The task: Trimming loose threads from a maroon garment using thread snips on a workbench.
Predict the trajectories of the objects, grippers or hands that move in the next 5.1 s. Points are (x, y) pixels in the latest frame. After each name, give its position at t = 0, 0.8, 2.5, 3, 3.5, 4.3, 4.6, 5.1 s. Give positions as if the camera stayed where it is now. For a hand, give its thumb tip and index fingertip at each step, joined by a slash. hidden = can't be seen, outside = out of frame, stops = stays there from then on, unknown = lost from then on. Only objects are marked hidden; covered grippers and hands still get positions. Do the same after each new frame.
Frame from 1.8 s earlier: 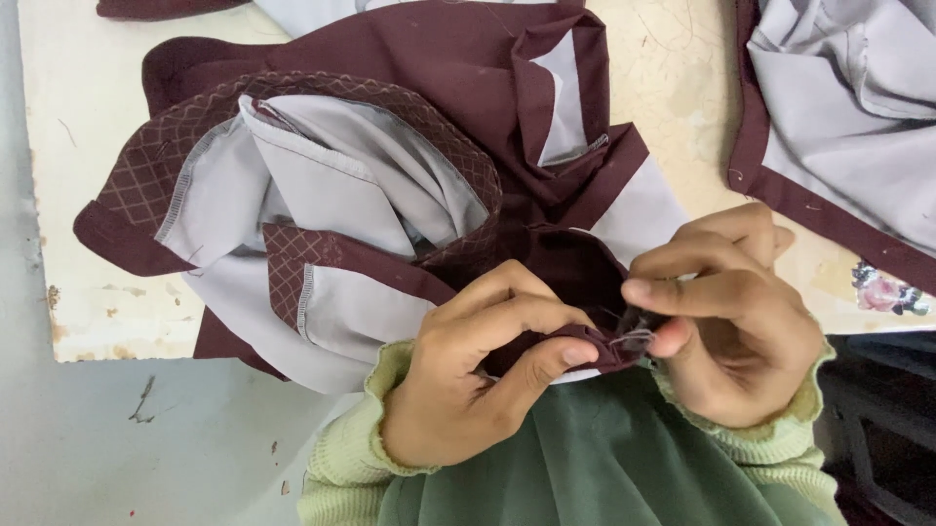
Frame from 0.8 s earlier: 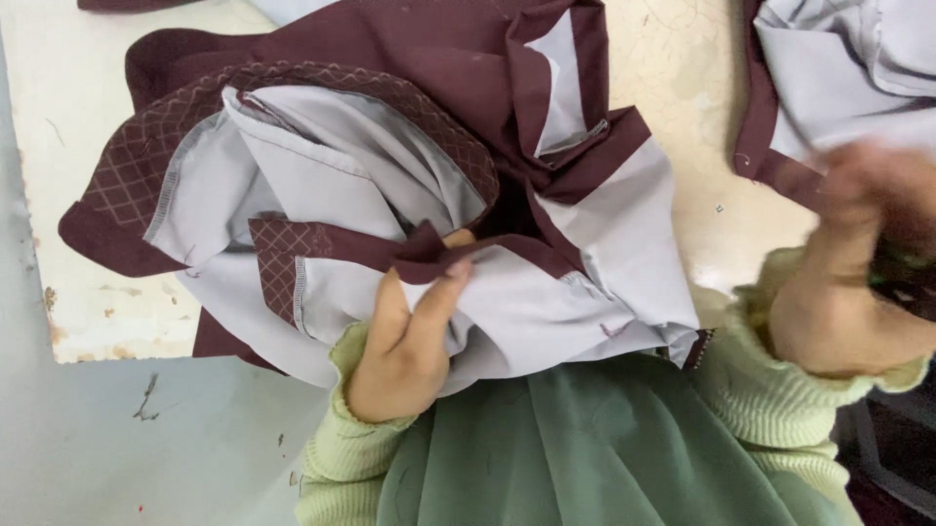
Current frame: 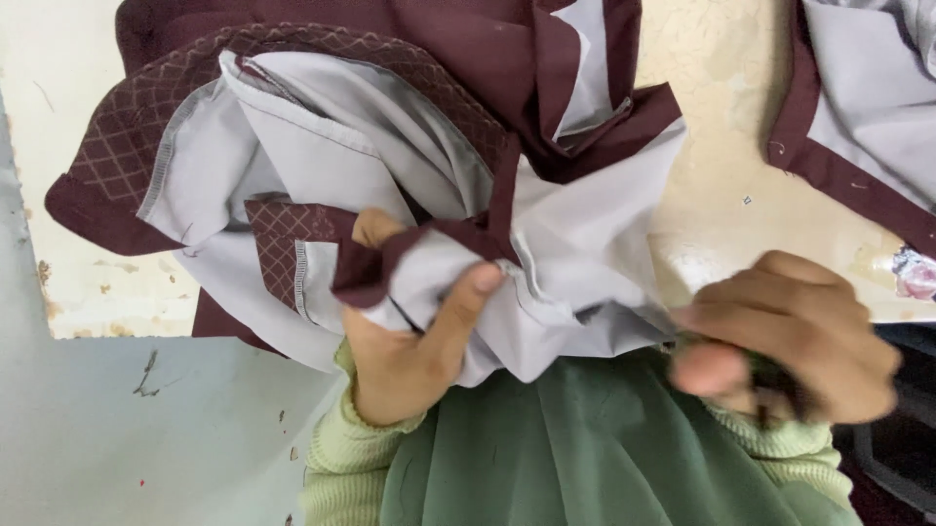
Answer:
maroon garment with grey lining and gold buttons: (395, 168) (370, 295) (490, 111) (463, 150) (462, 148) (453, 147) (441, 139) (434, 144)
green and black thread snips: (772, 387) (725, 378) hidden (731, 404) (862, 347) (771, 318) (750, 334) (674, 335)
left hand: (489, 266)/(438, 257) (562, 396)/(559, 372) (125, 207)/(140, 212) (640, 441)/(671, 333) (624, 346)/(652, 311) (622, 374)/(661, 362) (613, 333)/(651, 298) (610, 335)/(652, 304)
right hand: (685, 376)/(688, 324) (645, 463)/(602, 272) (838, 223)/(811, 216) (674, 409)/(658, 359) (826, 338)/(775, 314) (722, 256)/(740, 285) (737, 330)/(752, 298) (661, 303)/(678, 322)

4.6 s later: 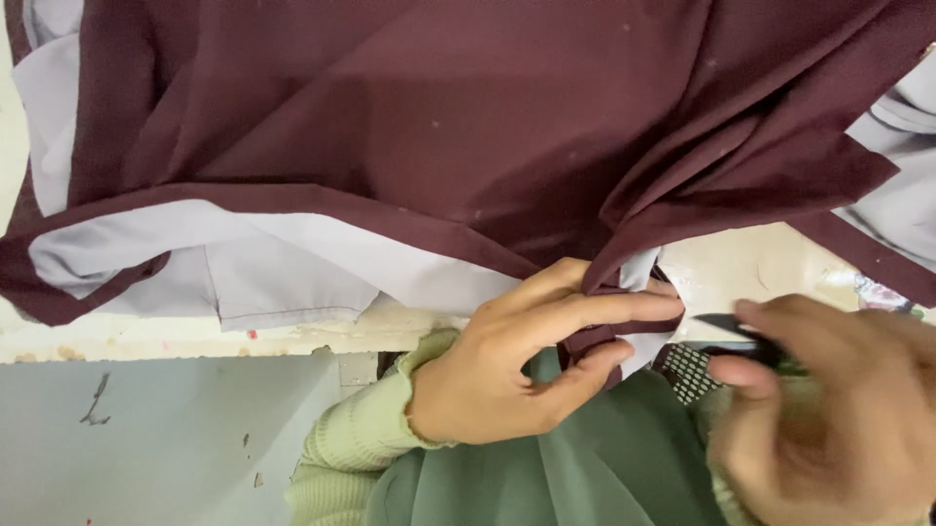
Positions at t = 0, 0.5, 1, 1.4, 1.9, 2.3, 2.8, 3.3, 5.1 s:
maroon garment with grey lining and gold buttons: (453, 146) (443, 152) (438, 158) (447, 156) (471, 165) (468, 162) (467, 166) (467, 163) (473, 160)
green and black thread snips: (753, 340) (683, 342) (719, 353) (716, 363) (818, 444) (736, 340) (703, 366) (701, 360) (842, 366)
left hand: (625, 341)/(667, 306) (618, 343)/(667, 312) (630, 354)/(673, 298) (623, 370)/(619, 325) (621, 391)/(628, 366) (595, 373)/(611, 361) (599, 375)/(618, 360) (602, 367)/(626, 355) (647, 377)/(638, 264)
right hand: (741, 336)/(753, 305) (672, 311)/(685, 330) (723, 341)/(715, 341) (630, 345)/(625, 337) (700, 421)/(683, 365) (732, 356)/(716, 284) (687, 372)/(671, 352) (692, 358)/(670, 350) (750, 331)/(745, 313)

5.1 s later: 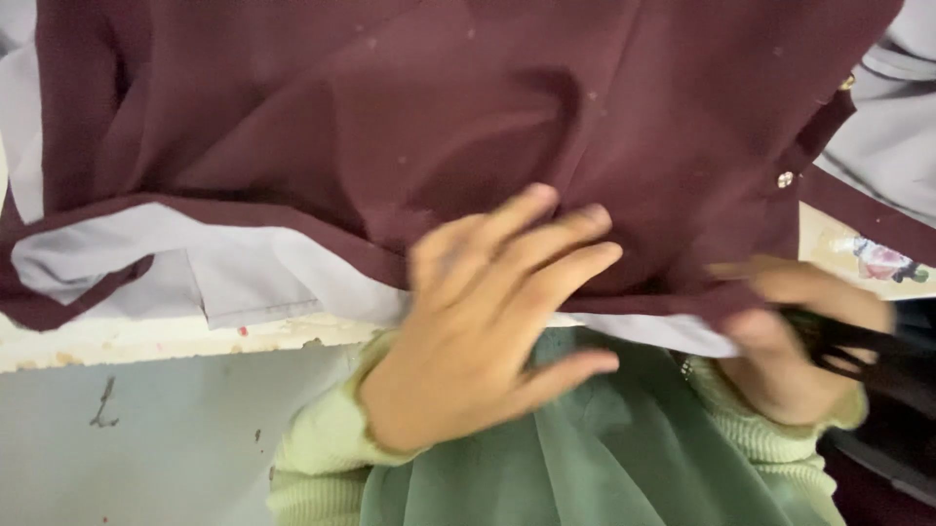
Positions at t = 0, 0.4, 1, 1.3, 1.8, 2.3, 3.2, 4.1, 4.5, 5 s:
maroon garment with grey lining and gold buttons: (446, 146) (438, 134) (429, 136) (428, 140) (417, 137) (423, 141) (418, 109) (429, 135) (434, 133) (450, 125)
green and black thread snips: (834, 343) (805, 368) (741, 421) (777, 436) (776, 348) (755, 344) (854, 345) (720, 390) (751, 349) (786, 301)
left hand: (621, 363)/(609, 246) (588, 325)/(567, 296) (607, 351)/(602, 315) (634, 372)/(612, 243) (611, 347)/(603, 323) (616, 347)/(610, 325) (477, 312)/(500, 308) (578, 341)/(585, 331) (594, 345)/(603, 340) (621, 349)/(610, 314)
right hand: (737, 311)/(733, 292) (874, 214)/outside (644, 343)/(644, 321) (712, 341)/(714, 326) (746, 364)/(763, 294) (690, 360)/(686, 322) (727, 401)/(728, 249) (614, 360)/(629, 333) (634, 452)/(613, 402) (697, 372)/(742, 240)

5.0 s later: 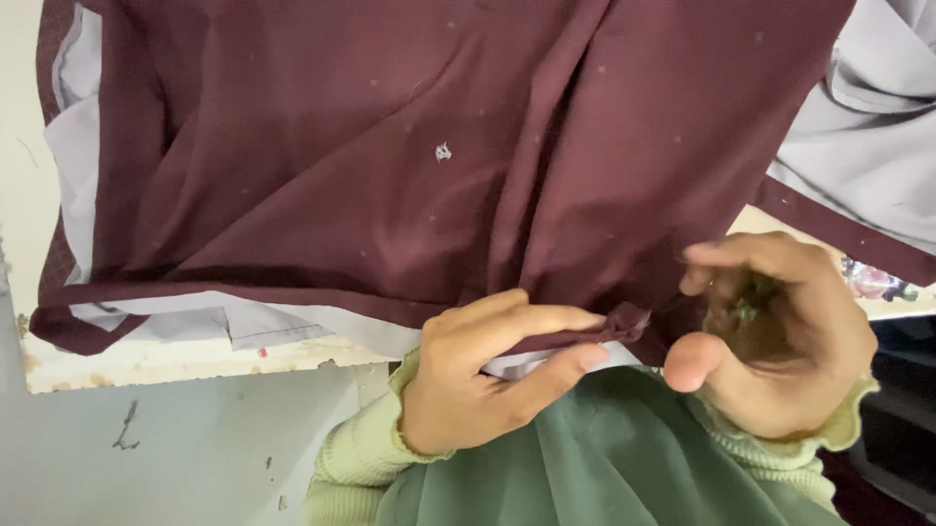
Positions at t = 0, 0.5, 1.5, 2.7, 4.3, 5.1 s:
maroon garment with grey lining and gold buttons: (446, 161) (439, 162) (431, 177) (420, 169) hidden (542, 103)
green and black thread snips: (749, 304) (821, 348) (666, 338) (751, 368) hidden hidden
left hand: (602, 350)/(591, 320) (596, 345)/(587, 327) (577, 351)/(577, 323) (601, 353)/(570, 364) unknown
right hand: (673, 371)/(710, 252) (758, 311)/(752, 293) (597, 378)/(603, 294) (634, 371)/(666, 258) unknown

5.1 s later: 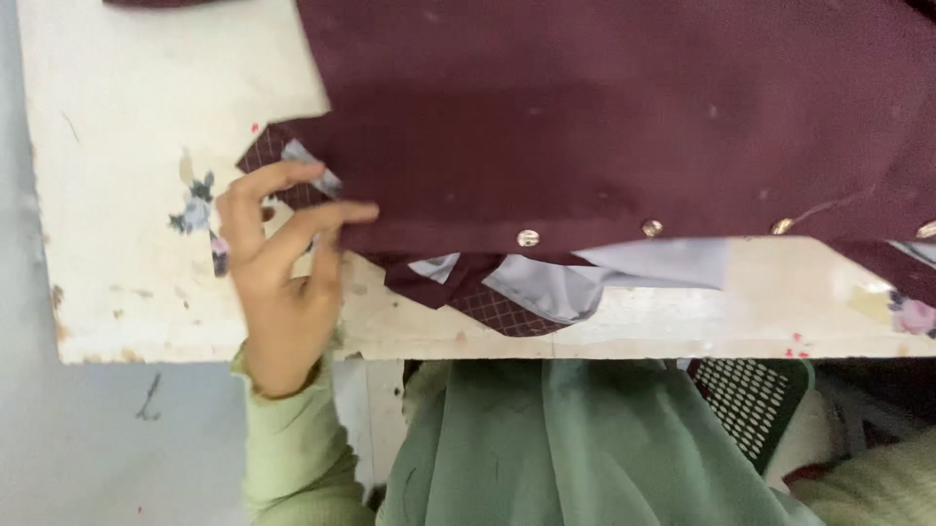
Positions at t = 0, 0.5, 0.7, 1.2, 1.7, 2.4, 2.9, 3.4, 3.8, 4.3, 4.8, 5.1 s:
maroon garment with grey lining and gold buttons: (600, 131) (567, 191) (586, 213) (550, 252) (556, 248) (556, 264) (548, 261) (603, 211) (601, 242) (593, 241) (580, 206) (574, 205)
green and black thread snips: hidden (765, 334) (629, 366) (768, 344) (730, 385) (666, 452) (668, 436) (740, 390) (710, 441) (707, 459) (734, 391) (749, 351)
left hand: (330, 217)/(364, 211) (489, 232)/(502, 229) (526, 334)/(525, 335) (427, 372)/(432, 387) (471, 384)/(488, 385) (522, 432)/(517, 444) (522, 435)/(519, 440) (506, 347)/(504, 273) (531, 388)/(556, 389) (538, 388)/(554, 394) (492, 350)/(496, 331) (443, 322)/(446, 287)

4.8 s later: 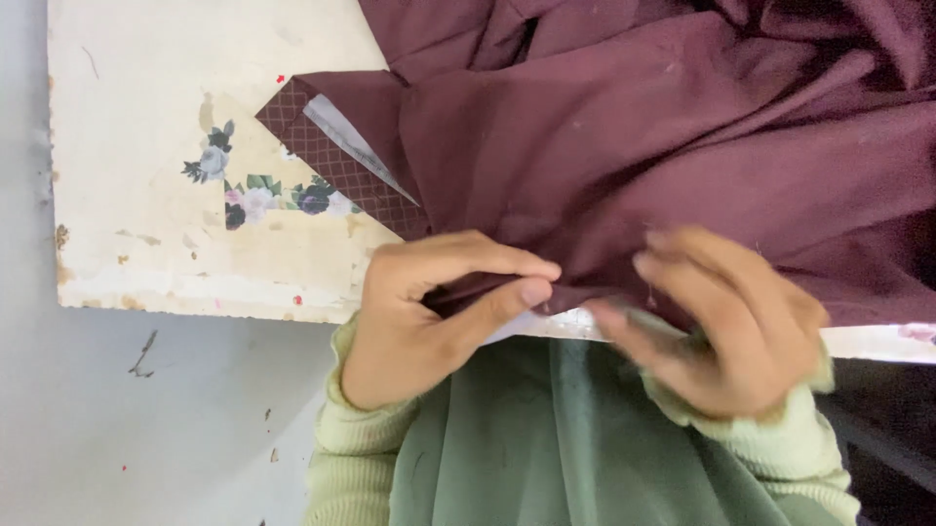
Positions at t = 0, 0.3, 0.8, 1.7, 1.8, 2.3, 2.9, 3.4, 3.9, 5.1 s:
maroon garment with grey lining and gold buttons: (629, 161) (628, 155) (644, 156) (664, 177) (662, 177) (657, 159) (645, 161) (655, 165) (708, 151) (741, 186)
green and black thread snips: (768, 355) (786, 317) (789, 410) (754, 334) (753, 330) (733, 348) (759, 421) (680, 413) hidden (796, 372)
left hand: (539, 287)/(543, 268) (490, 257)/(495, 223) (606, 329)/(608, 326) (583, 343)/(591, 365) (584, 341)/(589, 366) (596, 301)/(626, 280) (551, 267)/(588, 288) (585, 268)/(627, 283) (475, 197)/(487, 212) (653, 348)/(641, 384)
right hand: (602, 332)/(656, 266) (709, 292)/(688, 277) (704, 375)/(714, 331) (720, 337)/(713, 314) (724, 338)/(713, 307) (688, 346)/(700, 281) (650, 379)/(702, 348) (594, 366)/(656, 339) outside (804, 381)/(776, 335)

